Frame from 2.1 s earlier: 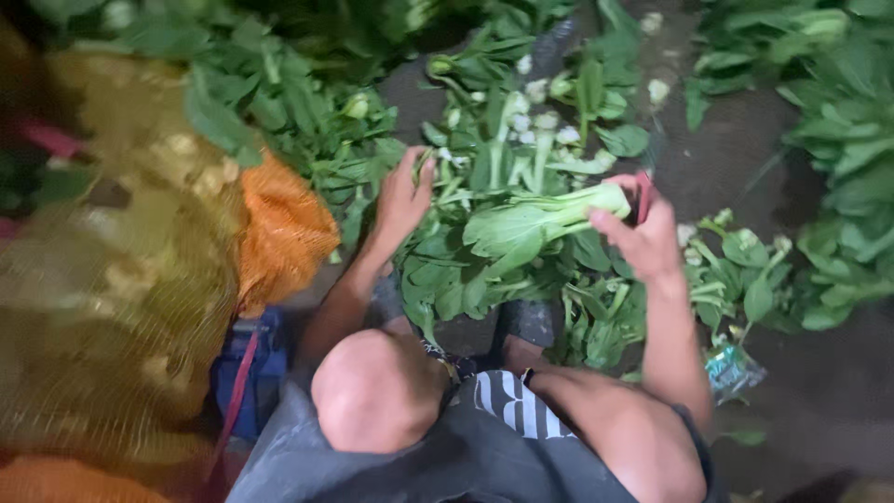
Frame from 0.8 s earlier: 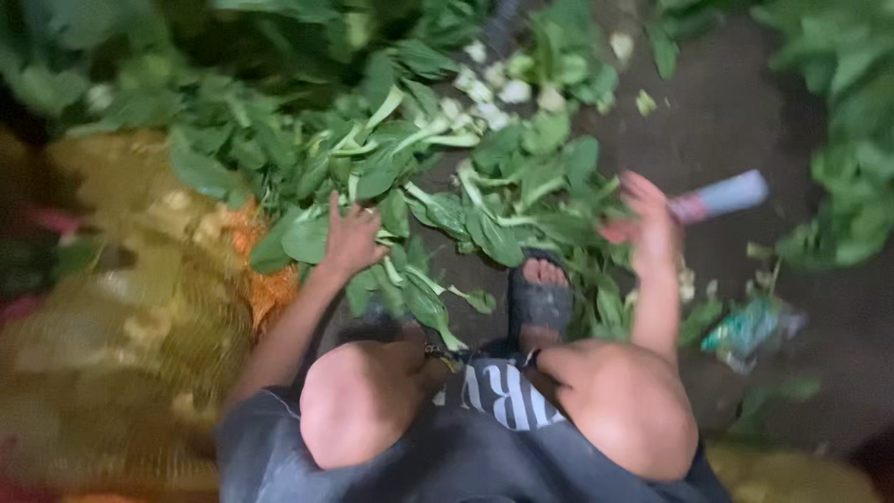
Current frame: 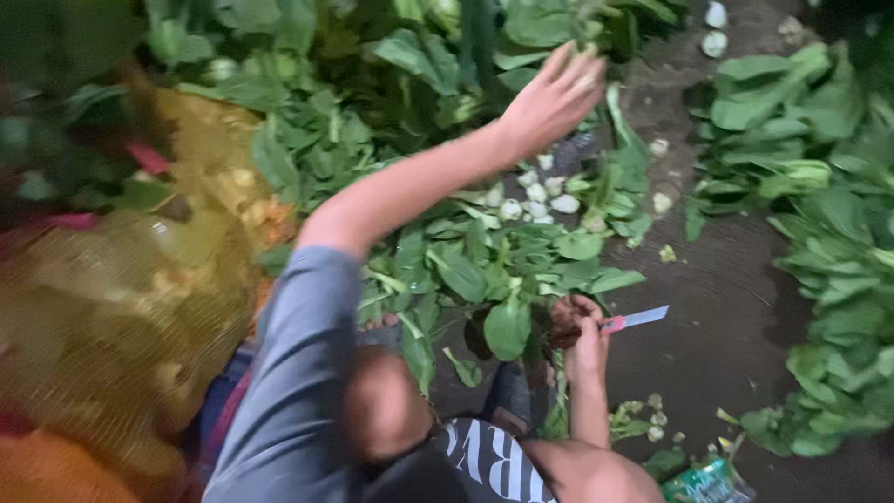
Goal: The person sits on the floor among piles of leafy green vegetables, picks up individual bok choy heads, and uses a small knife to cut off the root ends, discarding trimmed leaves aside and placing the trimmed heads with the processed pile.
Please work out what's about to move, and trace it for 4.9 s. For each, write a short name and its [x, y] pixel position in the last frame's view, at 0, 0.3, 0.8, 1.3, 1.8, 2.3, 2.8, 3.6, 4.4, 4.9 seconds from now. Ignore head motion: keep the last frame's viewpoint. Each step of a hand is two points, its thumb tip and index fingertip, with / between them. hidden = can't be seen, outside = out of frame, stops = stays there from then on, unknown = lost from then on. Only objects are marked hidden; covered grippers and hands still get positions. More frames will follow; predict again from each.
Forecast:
small red-handled knife: [620, 323] [610, 319] [609, 258] [577, 286] [585, 291] [557, 274] [574, 272] [648, 219] [603, 235] [567, 249]
leafy bok choy head: hidden [573, 6] [515, 290] [512, 313] [522, 272] [534, 264] [532, 269] [596, 279] [604, 256] [581, 263]
round-based bok choy head: hidden hidden hidden hidden hidden hidden hidden hidden [538, 208] [536, 227]
left hand: [573, 108]/[593, 77] [561, 72]/[595, 47] [518, 255]/[519, 237] [535, 297]/[518, 268] [546, 286]/[518, 245] [553, 289]/[540, 234] [523, 248]/[532, 227] [481, 98]/[442, 113] [555, 241]/[539, 170] [541, 271]/[552, 214]
right hand: [579, 313]/[576, 297] [584, 325]/[576, 324] [608, 261]/[603, 254] [585, 272]/[570, 295] [598, 283]/[582, 301] [589, 265]/[576, 282] [560, 270]/[559, 266] [666, 248]/[610, 229] [585, 263]/[615, 234] [564, 273]/[585, 237]

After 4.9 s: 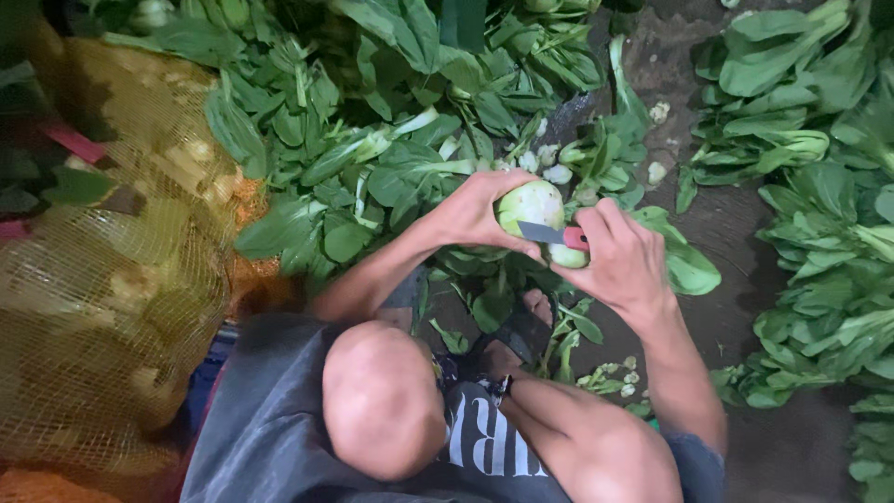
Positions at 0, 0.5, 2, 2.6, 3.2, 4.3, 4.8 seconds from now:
small red-handled knife: [559, 236] [654, 214] [694, 162] [661, 204] [531, 224] [612, 172] [694, 183]
leafy bok choy head: [573, 251] [608, 263] hidden hidden hidden hidden hidden
round-based bok choy head: [528, 214] [505, 171] hidden hidden hidden hidden hidden
large bok choy head: hidden hidden outside [430, 102] [508, 218] [558, 191] [607, 199]
left hand: [532, 262]/[545, 200] [509, 178]/[491, 138] [356, 77]/outside [417, 130]/[410, 70] [525, 242]/[536, 194] [501, 194]/[487, 168] [490, 258]/[506, 226]
right hand: [554, 260]/[579, 225] [602, 265]/[613, 223] [686, 166]/[679, 157] [674, 207]/[632, 201] [568, 203]/[569, 214] [558, 208]/[570, 171] [621, 218]/[656, 172]

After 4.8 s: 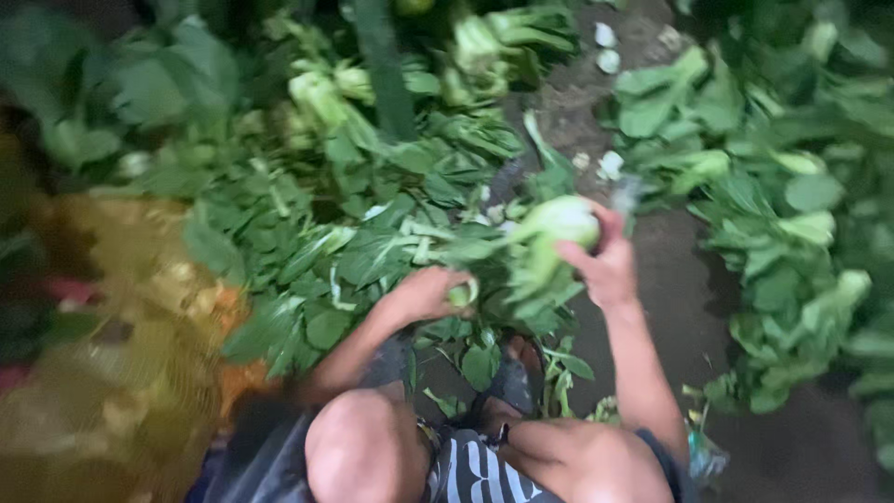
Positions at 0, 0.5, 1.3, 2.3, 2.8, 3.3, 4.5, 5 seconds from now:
small red-handled knife: [617, 212] [577, 232] [506, 266] [533, 252] [629, 220] [583, 249] [526, 255] [562, 233]
slim bok choy head: hidden hidden [456, 277] [499, 298] [576, 272] [552, 298] [535, 285] [535, 293]
thick bok choy head: [324, 105] [324, 105] [324, 105] [316, 114] [312, 119] [332, 219] [461, 318] [458, 265]
left hand: [466, 315]/[474, 282] [331, 128]/[303, 118] [478, 285]/[472, 236] [476, 249]/[480, 249] [347, 136]/[289, 91] [314, 211]/[336, 182] [459, 354]/[494, 289] [452, 238]/[466, 234]
right hand: [567, 254]/[586, 210] [755, 198]/[745, 181] [511, 268]/[535, 263] [505, 286]/[512, 253] [593, 270]/[591, 235] [537, 310]/[545, 271] [516, 282]/[525, 249] [537, 291]/[531, 267]

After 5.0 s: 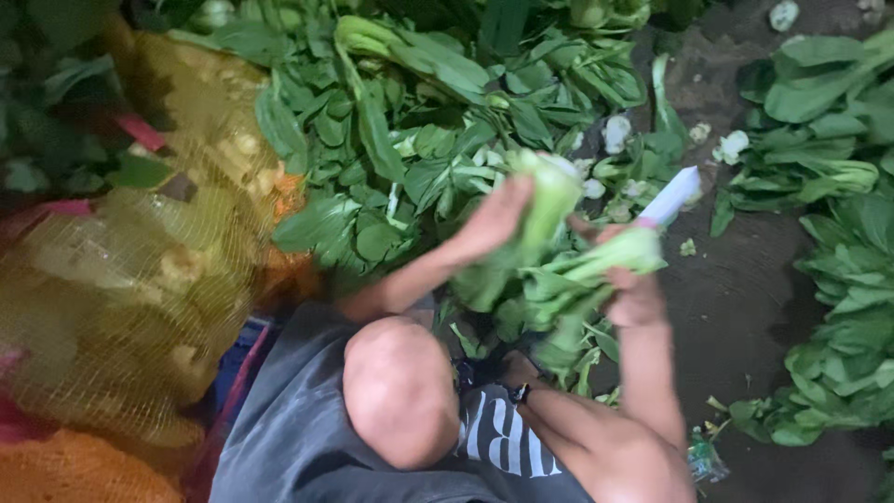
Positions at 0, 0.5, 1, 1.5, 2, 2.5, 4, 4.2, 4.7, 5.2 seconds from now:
small red-handled knife: [657, 212] [773, 252] outside [671, 228] [566, 227] [614, 202] hidden hidden [640, 252] [570, 249]
slim bok choy head: [601, 268] [598, 292] hidden hidden hidden hidden hidden hidden hidden hidden
thick bok choy head: [531, 217] [596, 264] hidden hidden hidden hidden hidden hidden hidden hidden
long bok choy head: [405, 53] [405, 53] [404, 56] [435, 138] [535, 217] [531, 236] hidden hidden hidden hidden
long-stalked bok choy head: hidden hidden hidden hidden hidden hidden hidden outside [482, 154] [532, 231]
left hand: [528, 184]/[541, 183] [511, 191]/[529, 210] [383, 5]/outside [426, 122]/[451, 89] [536, 242]/[554, 178] [519, 249]/[552, 199] [432, 52]/[416, 58] outside [485, 170]/[490, 115] [540, 264]/[558, 211]
right hand: [606, 267]/[604, 239] [640, 278]/[630, 255] [811, 267]/[813, 251] [636, 245]/[629, 238] [576, 237]/[598, 236] [624, 213]/[620, 218] [697, 287]/[691, 284] [799, 310]/[785, 302] [644, 252]/[635, 253] [570, 258]/[609, 252]

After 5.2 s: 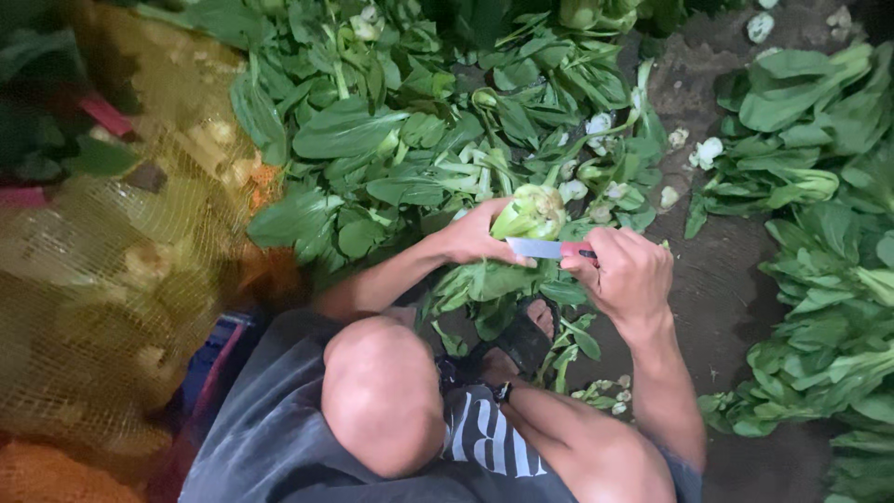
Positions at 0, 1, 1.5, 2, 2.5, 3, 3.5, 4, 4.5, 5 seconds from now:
small red-handled knife: [556, 250] [627, 216] [643, 190] [655, 236] [641, 236] [642, 232] [569, 234] [568, 234] [668, 219] [591, 234]
long-stalked bok choy head: [517, 231] [507, 246] [586, 273] [585, 283] [574, 285] [569, 287] [572, 257] [570, 255] [629, 238] [525, 285]
knobby-based bok choy head: hidden hidden hidden hidden hidden [432, 35] [530, 197] [540, 212] [519, 196] [520, 250]
left hand: [525, 264]/[543, 211] [513, 223]/[539, 219] [515, 223]/[519, 194] outside outside [462, 70]/outside [534, 241]/[549, 164] [541, 254]/[552, 188] [524, 231]/[533, 173] [523, 190]/[530, 174]
right hand: [556, 259]/[593, 254] [610, 224]/[598, 230] [612, 270]/[596, 216] [628, 291]/[630, 239] [622, 291]/[613, 249] [600, 290]/[605, 240] [552, 260]/[589, 220] [555, 254]/[588, 217] [611, 251]/[643, 218] [563, 268]/[557, 244]

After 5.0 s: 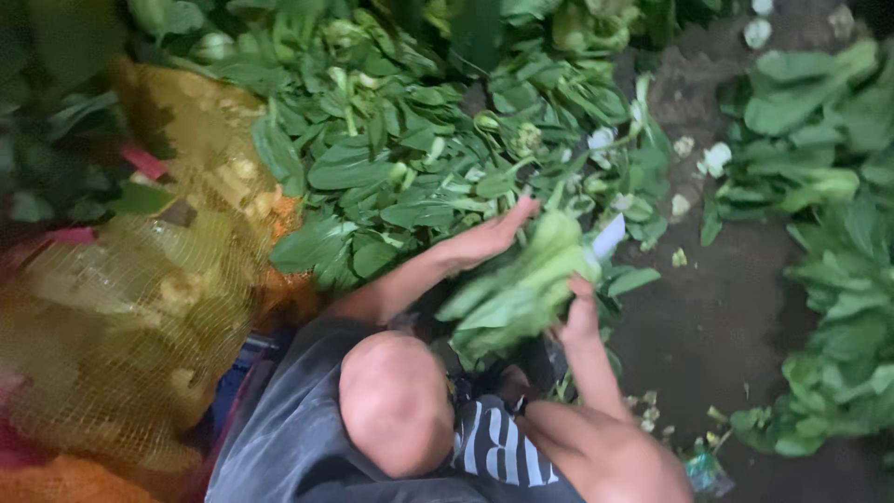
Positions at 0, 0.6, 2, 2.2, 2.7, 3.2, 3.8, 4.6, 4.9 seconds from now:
small red-handled knife: [601, 246] [838, 331] [629, 265] [569, 286] [547, 275] [547, 281] [600, 271] [686, 270] [577, 277]
tiny bok choy head: hidden hidden [492, 228] [506, 244] [514, 261] [517, 266] [521, 253] [630, 303] [587, 291]
small bok choy head: hidden hidden [456, 184] [456, 184] [456, 184] [456, 184] [456, 184] [479, 206] [516, 225]
left hand: [530, 207]/[537, 191] [422, 154]/[437, 73] [498, 246]/[489, 211] [510, 265]/[510, 228] [517, 280]/[527, 253] [519, 286]/[530, 261] [534, 276]/[526, 242] [466, 230]/[476, 177] [526, 259]/[529, 195]
right hand: [575, 281]/[568, 258] [806, 302]/[793, 293] [605, 276]/[596, 269] [578, 282]/[572, 285] [555, 278]/[558, 280] [558, 284]/[558, 286] [575, 287]/[569, 295] [619, 290]/[634, 288] [569, 281]/[590, 279]

